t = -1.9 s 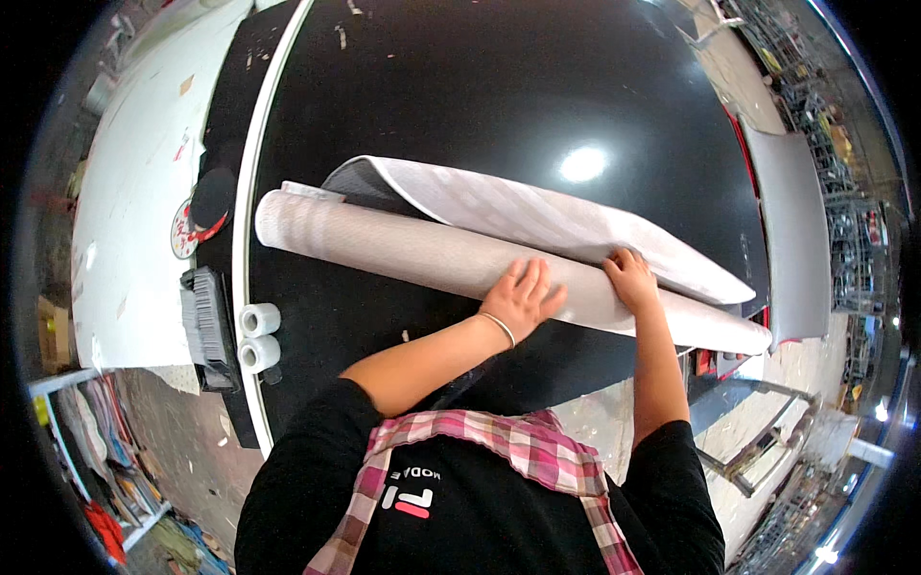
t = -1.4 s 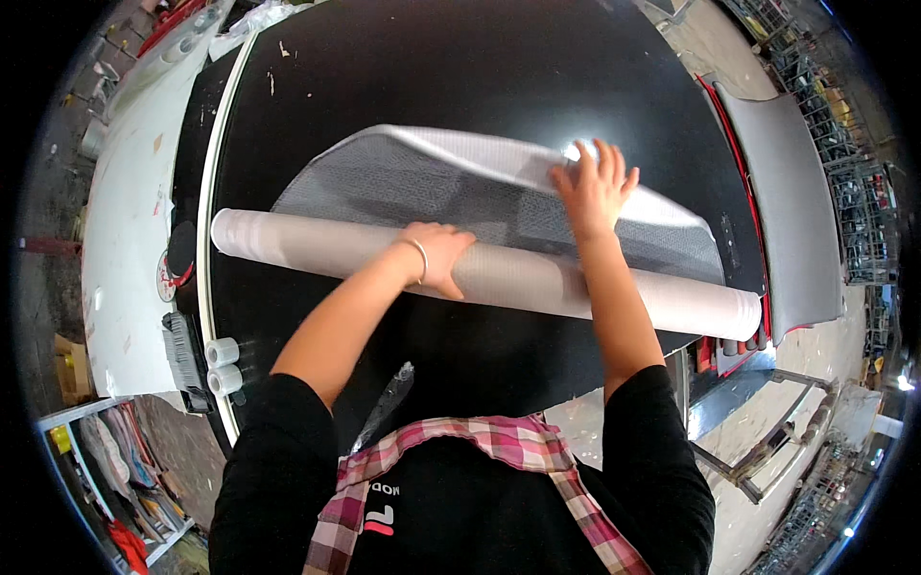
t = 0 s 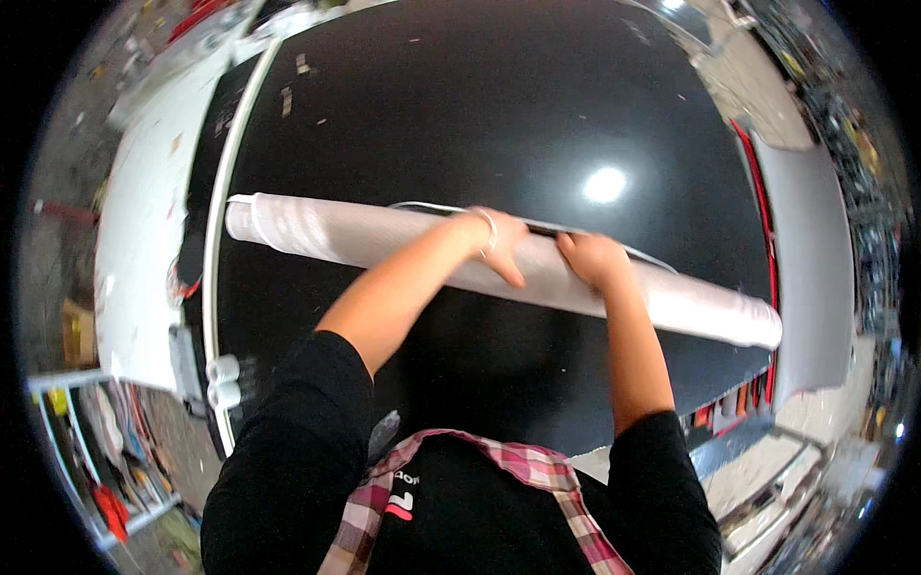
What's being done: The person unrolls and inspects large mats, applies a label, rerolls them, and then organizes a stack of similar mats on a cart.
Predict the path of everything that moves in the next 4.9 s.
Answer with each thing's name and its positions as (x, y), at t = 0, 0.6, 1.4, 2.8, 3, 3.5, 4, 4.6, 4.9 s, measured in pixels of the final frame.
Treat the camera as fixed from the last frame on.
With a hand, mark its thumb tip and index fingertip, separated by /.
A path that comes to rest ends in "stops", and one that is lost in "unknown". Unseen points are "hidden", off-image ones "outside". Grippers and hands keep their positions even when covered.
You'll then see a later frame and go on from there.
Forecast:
rolled pale pink mat: (511, 263) (425, 356) (423, 341) (485, 403) (485, 403) (485, 403) (496, 394) (504, 389) (519, 387)
small roll of stretch film: (222, 369) (222, 369) (224, 355) (506, 384) (508, 378) (520, 444) (555, 446) (497, 443) (507, 437)
left hand: (512, 285)/(508, 244) (480, 402)/(471, 369) (231, 362)/(211, 342) (517, 360)/(517, 359) (501, 343)/(511, 335) (489, 318)/(497, 328) (496, 349)/(493, 352) (507, 345)/(493, 337) (499, 343)/(489, 333)
right hand: (563, 238)/(570, 249) (510, 358)/(516, 349) (513, 342)/(524, 333) (492, 399)/(530, 356) (498, 394)/(537, 353) (529, 433)/(543, 394) (549, 418)/(563, 393) (497, 427)/(529, 396) (503, 414)/(532, 378)

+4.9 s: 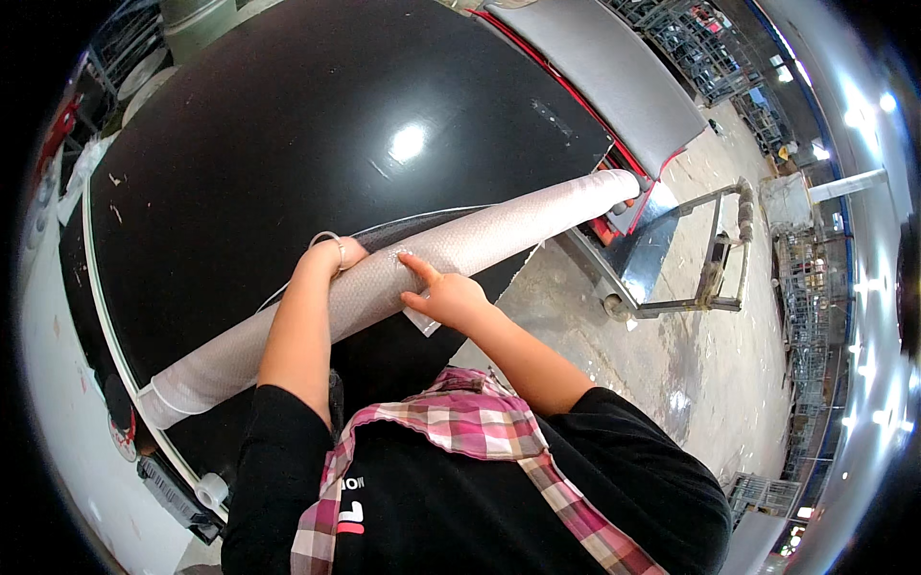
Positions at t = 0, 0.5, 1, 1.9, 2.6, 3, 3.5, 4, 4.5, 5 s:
rolled pale pink mat: (400, 275) (385, 275) (368, 268) (331, 160) (365, 235) (406, 277) (359, 185) (370, 144) (415, 230) (415, 256)
small roll of stretch film: (423, 316) (415, 323) (406, 281) (361, 207) (370, 307) (396, 346) (349, 274) (349, 298) (583, 215) (583, 201)
left hand: (364, 262)/(354, 265) (354, 261)/(351, 257) (355, 276)/(335, 259) (320, 161)/(309, 151) (348, 232)/(339, 226) (370, 318)/(361, 265) (327, 198)/(317, 176) (334, 145)/(320, 133) (374, 344)/(365, 315) (364, 334)/(354, 317)
right hand: (402, 300)/(401, 255) (404, 308)/(404, 260) (383, 263)/(387, 225) (345, 193)/(354, 155) (367, 259)/(362, 264) (387, 318)/(384, 327) (341, 247)/(347, 255) (339, 262)/(342, 273) (601, 189)/(594, 197) (591, 181)/(588, 184)

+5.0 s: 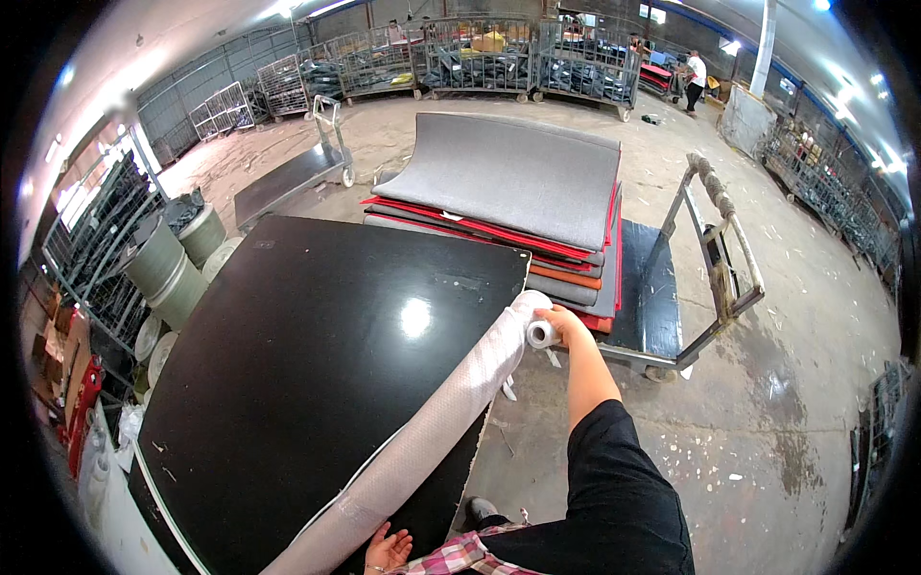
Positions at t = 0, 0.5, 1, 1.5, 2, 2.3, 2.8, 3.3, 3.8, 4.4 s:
rolled pale pink mat: (396, 471) (389, 512) outside hidden hidden hidden hidden hidden hidden hidden
small roll of stretch film: (541, 333) (611, 378) (571, 433) outside outside outside outside hidden hidden hidden
left hand: (393, 535)/(387, 522) (384, 534)/(390, 522) outside unknown
right hand: (535, 312)/(540, 312) (612, 347)/(608, 340) (558, 412)/(548, 407) (213, 571)/(206, 556) outside outside outside outside outside (755, 330)/(751, 320)

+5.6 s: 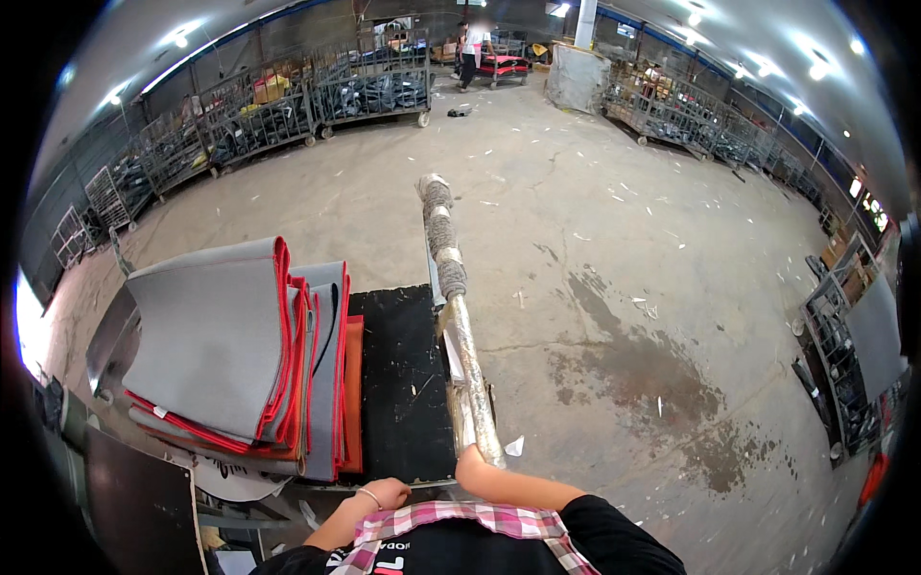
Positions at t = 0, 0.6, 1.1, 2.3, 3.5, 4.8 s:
metal platform cart: (399, 385) (405, 382) (436, 399) (435, 356) stops
folded gray mat with red trim: (209, 331) (209, 331) (209, 331) (209, 331) (228, 336) (229, 335)
left hand: (405, 499)/(408, 497) (433, 527)/(432, 524) (469, 558)/(468, 555) outside (182, 468)/(187, 466) (208, 410)/(205, 416)
right hand: (471, 481)/(470, 475) (475, 485)/(466, 476) (526, 463)/(522, 453) (408, 486)/(414, 480) (265, 382)/(268, 393) (242, 318)/(247, 345)

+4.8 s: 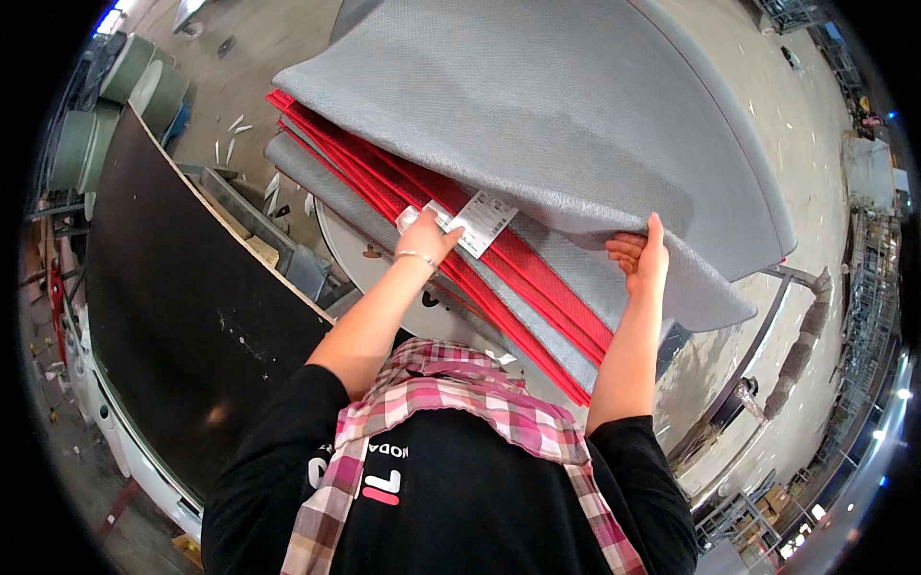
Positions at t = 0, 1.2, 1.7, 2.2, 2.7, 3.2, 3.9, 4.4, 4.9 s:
folded gray mat with red trim: (547, 122) (490, 204) (461, 190) (467, 158) (239, 240) (203, 408) (201, 374) stops
folded gray mat with wide red border: (540, 273) (540, 273) (540, 273) (540, 273) (540, 273) (540, 273) (540, 273) (579, 174) (600, 152)
left hand: (453, 228)/(431, 222) (342, 294)/(340, 268) (352, 293)/(343, 280) (372, 319)/(363, 291) (221, 505)/(207, 491) (235, 474)/(234, 469) (221, 460)/(214, 469) (337, 340)/(330, 316) (453, 224)/(444, 234)
right hand: (655, 217)/(620, 237) (642, 381)/(605, 348) (629, 208)/(648, 196) (633, 210)/(643, 193) (288, 61)/outside (210, 414)/(204, 409) (553, 317)/(545, 308) (590, 291)/(573, 280) (644, 247)/(625, 245)

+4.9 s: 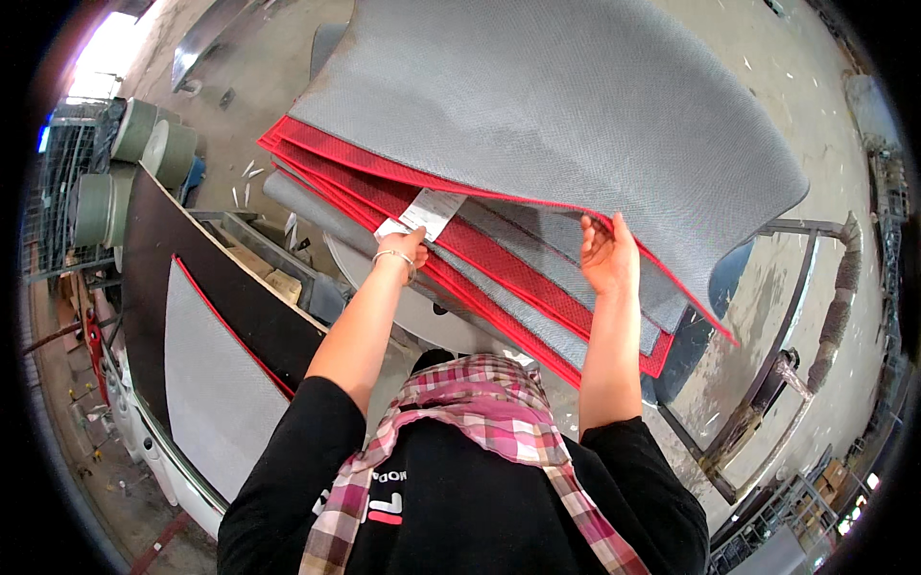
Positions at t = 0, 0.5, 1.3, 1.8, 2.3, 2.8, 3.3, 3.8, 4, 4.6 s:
folded gray mat with wide red border: (540, 122) (557, 128) (449, 234) (438, 227) (258, 312) (210, 477) (245, 425) (225, 431) (225, 405) (225, 405)
left hand: (425, 229)/(421, 240) (409, 198)/(418, 196) (344, 312)/(340, 300) (354, 312)/(350, 304) (277, 451)/(267, 441) (259, 499)/(259, 495) (287, 483)/(292, 481) (279, 501)/(298, 509) (245, 481)/(253, 484) (338, 372)/(333, 378)
right hand: (620, 215)/(598, 217) (583, 249)/(566, 261) (634, 255)/(637, 221) (647, 205)/(675, 204) (515, 232)/(600, 244) (160, 456)/(144, 459) (323, 402)/(323, 392) (378, 388)/(386, 376) (465, 364)/(470, 354) (568, 294)/(554, 288)

